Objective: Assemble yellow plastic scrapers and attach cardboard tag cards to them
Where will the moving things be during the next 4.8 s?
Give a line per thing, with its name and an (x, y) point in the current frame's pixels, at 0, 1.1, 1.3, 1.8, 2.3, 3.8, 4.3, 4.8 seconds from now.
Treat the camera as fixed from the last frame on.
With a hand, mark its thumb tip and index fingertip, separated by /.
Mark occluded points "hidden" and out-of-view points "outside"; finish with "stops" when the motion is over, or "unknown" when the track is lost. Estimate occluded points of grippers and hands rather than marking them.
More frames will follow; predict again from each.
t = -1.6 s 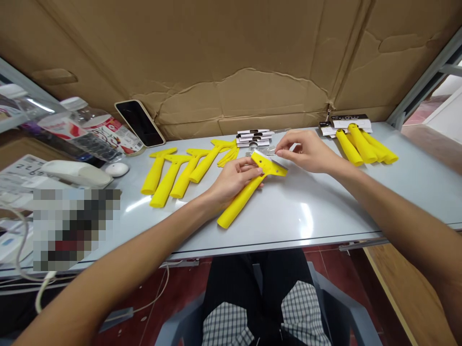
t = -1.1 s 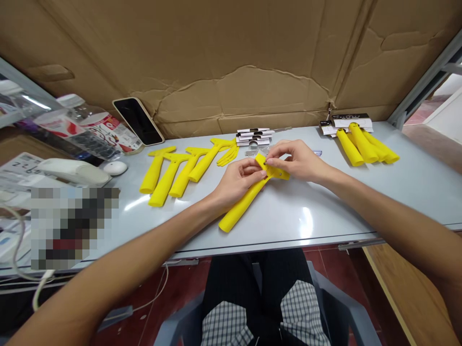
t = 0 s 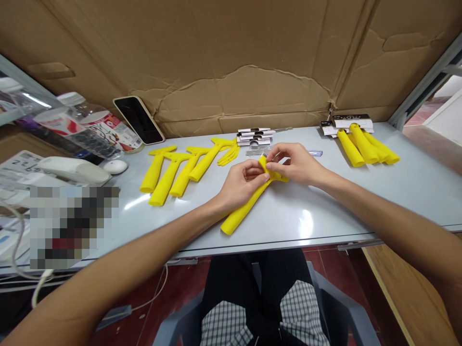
yellow plastic scraper: (253, 198) (248, 187) (248, 186) (248, 188) stops
small clear-handled screwdriver: (314, 153) (301, 152) (301, 143) (285, 148) (283, 149) (277, 150) stops
left hand: (274, 176)/(267, 173) (262, 163)/(259, 161) (261, 163)/(259, 162) (262, 164)/(258, 164) stops
right hand: (265, 167)/(268, 165) (303, 158)/(303, 154) (303, 150)/(300, 147) (287, 152)/(281, 150) (288, 152)/(279, 150) (279, 153)/(271, 150) (281, 155)/(276, 149) (280, 154)/(278, 146)

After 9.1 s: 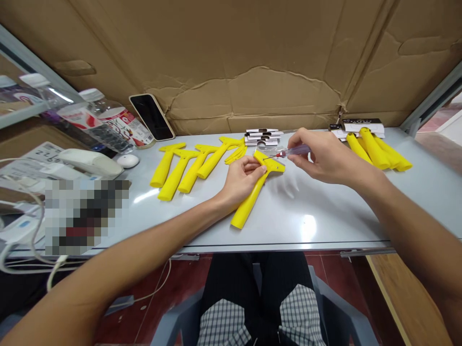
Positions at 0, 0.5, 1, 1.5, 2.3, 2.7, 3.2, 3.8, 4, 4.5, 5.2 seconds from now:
right hand: (289, 159)/(288, 152) (288, 154)/(287, 151) (290, 155)/(286, 154) (285, 154)/(292, 156) (287, 157)/(288, 157) (287, 158)/(290, 158) (287, 157)/(290, 160) (284, 156)/(290, 163) (285, 155)/(288, 159) (291, 156)/(288, 163) (287, 156)/(286, 152)

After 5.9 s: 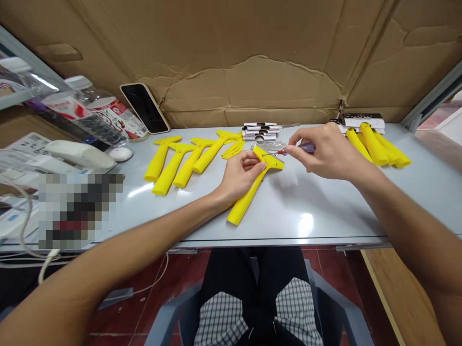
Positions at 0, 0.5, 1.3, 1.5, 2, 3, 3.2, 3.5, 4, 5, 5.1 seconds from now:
yellow plastic scraper: (253, 186) (253, 187) (250, 183) (250, 181) (258, 176) (270, 173) (271, 170) (273, 171) (280, 166) stops
small clear-handled screwdriver: (287, 151) (286, 152) (297, 133) (299, 139) (306, 146) stops
left hand: (268, 164)/(262, 162) (269, 164)/(263, 161) (264, 160)/(263, 157) (262, 159)/(260, 156) (260, 154)/(253, 141) (265, 154)/(258, 140) (262, 151)/(254, 136) (261, 150)/(254, 136) (259, 147)/(249, 139) unknown
right hand: (284, 149)/(288, 155) (278, 152)/(286, 158) (293, 135)/(287, 137) (300, 144)/(293, 141) (310, 150)/(304, 148) (293, 141)/(294, 147) (267, 167)/(271, 168) (266, 171)/(267, 170) (270, 171)/(266, 170) (275, 157)/(278, 152) (276, 160)/(279, 154)

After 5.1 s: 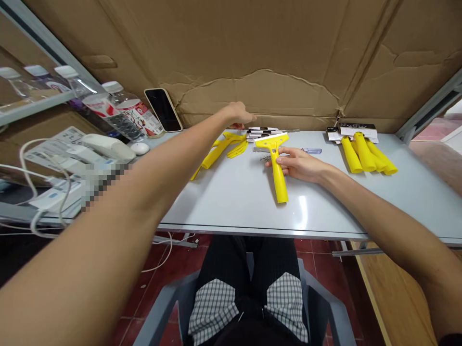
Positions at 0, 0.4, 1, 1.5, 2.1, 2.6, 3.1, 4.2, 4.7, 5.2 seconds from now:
yellow plastic scraper: (277, 167) (276, 169) (276, 168) (276, 169) (275, 168) (276, 165) (310, 122) (306, 126) (291, 138) (282, 149)
black and white cardboard tag card: hidden (267, 123) (260, 116) (268, 129) (272, 131) (257, 126) (269, 172) stops
left hand: (255, 123)/(250, 113) (260, 124)/(253, 116) (253, 122)/(244, 112) (250, 127)/(258, 118) (264, 129)/(269, 129) (249, 122)/(246, 114) (260, 163)/(261, 160) (259, 160)/(257, 161) (258, 158)/(260, 158) (257, 155)/(262, 154)
right hand: (273, 161)/(277, 156) (273, 163)/(277, 158) (273, 163)/(276, 157) (272, 163)/(277, 157) (272, 164)/(277, 159) (274, 161)/(277, 157) (308, 111)/(317, 119) (303, 115)/(312, 122) (285, 137)/(296, 133) (278, 144)/(287, 142)

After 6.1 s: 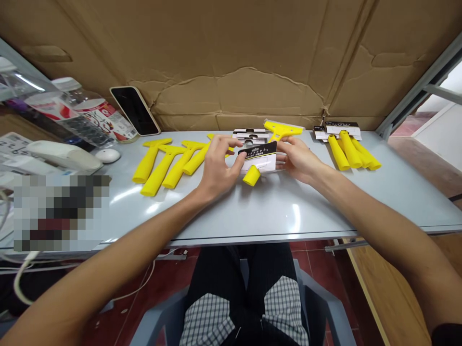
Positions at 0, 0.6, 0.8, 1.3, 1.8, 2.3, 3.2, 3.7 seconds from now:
yellow plastic scraper: (268, 151) (270, 147) (273, 139) (272, 138) (267, 143) (262, 151) (264, 152) (257, 166)
black and white cardboard tag card: (258, 159) (259, 162) (253, 158) (253, 157) (249, 153) (252, 157) (263, 159) (266, 168)
left hand: (244, 154)/(244, 149) (269, 180)/(259, 146) (261, 166)/(254, 149) (261, 167)/(254, 147) (256, 167)/(252, 142) (258, 163)/(254, 144) (264, 177)/(269, 149) (255, 161)/(260, 155)
right hand: (262, 140)/(275, 141) (265, 138)/(277, 137) (272, 127)/(273, 136) (292, 110)/(282, 125) (285, 121)/(282, 124) (275, 127)/(277, 131) (271, 135)/(277, 139) (276, 130)/(276, 134)

